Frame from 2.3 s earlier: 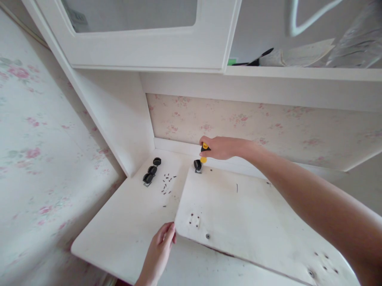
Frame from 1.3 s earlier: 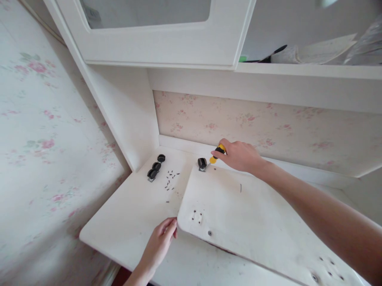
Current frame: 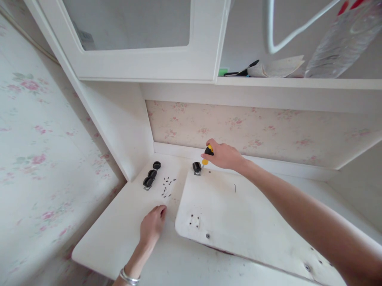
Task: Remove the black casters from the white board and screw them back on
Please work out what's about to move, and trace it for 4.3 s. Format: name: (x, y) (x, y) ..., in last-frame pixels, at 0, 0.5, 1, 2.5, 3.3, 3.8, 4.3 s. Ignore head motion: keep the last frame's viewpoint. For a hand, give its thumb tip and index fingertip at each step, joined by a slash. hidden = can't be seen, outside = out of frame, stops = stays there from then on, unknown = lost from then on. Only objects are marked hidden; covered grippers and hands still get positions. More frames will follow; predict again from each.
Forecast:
left hand: (165, 210)/(168, 212) (164, 208)/(165, 206) (167, 205)/(168, 201) (171, 210)/(174, 202) stops
right hand: (203, 154)/(209, 148) (201, 151)/(212, 150) (209, 147)/(214, 148) (203, 149)/(209, 149) (201, 152)/(204, 150) (202, 153)/(206, 148) (198, 150)/(211, 151)

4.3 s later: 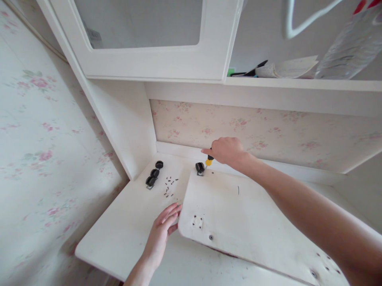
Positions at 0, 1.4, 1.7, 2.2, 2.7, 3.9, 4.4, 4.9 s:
yellow and black screwdriver: (209, 160) (214, 201) (215, 208) (213, 207) (210, 210) (223, 189) (221, 167) (210, 161)
small dark screw: hidden (176, 202) (178, 200) (178, 200) (177, 200) (192, 175) (198, 173) (196, 173)
left hand: (175, 213)/(178, 203) (167, 202)/(172, 195) (171, 204)/(176, 197) (171, 204)/(176, 197) (173, 204)/(177, 198) (176, 206)/(179, 198) (178, 218)/(178, 208) (165, 223)/(167, 219)
right hand: (202, 150)/(215, 152) (229, 195)/(228, 196) (232, 209)/(231, 206) (229, 208)/(228, 206) (224, 219)/(223, 209) (237, 205)/(235, 195) (232, 168)/(230, 162) (216, 156)/(212, 153)

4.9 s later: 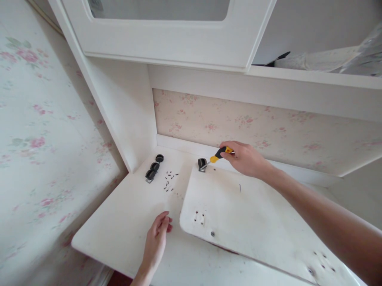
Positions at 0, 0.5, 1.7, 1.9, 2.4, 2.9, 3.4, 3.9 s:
yellow and black screwdriver: (217, 157) (213, 157) (200, 152) (200, 153) (202, 153) (203, 155) stops
left hand: (167, 218)/(168, 214) (168, 219)/(170, 216) (172, 220)/(174, 219) (172, 220)/(173, 219) (172, 220)/(173, 218) (173, 222)/(174, 219) (173, 220)/(173, 218) (174, 216)/(181, 217)
right hand: (224, 153)/(220, 149) (219, 150)/(215, 148) (195, 144)/(197, 139) (194, 144)/(198, 139) (200, 146)/(203, 141) unknown

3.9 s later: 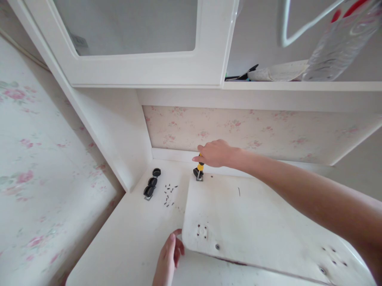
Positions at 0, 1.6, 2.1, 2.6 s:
left hand: (176, 234)/(185, 234) (186, 234)/(190, 235) (186, 235)/(191, 237) (187, 235)/(191, 240)

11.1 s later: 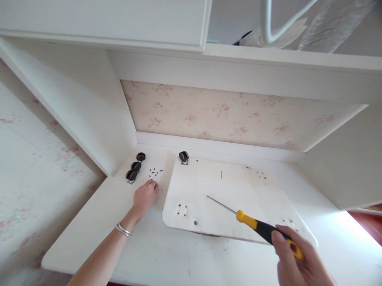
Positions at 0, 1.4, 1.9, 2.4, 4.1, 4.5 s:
yellow and black screwdriver: hidden (221, 208) (214, 207) (210, 209) (212, 206) (225, 181)
small dark screw: hidden (178, 184) (176, 186) (174, 186) (177, 183) (187, 169)
left hand: (157, 186)/(158, 189) (171, 183)/(173, 182) (172, 185)/(174, 183) (172, 188)/(175, 185) (179, 191)/(180, 183) (181, 200)/(185, 195)

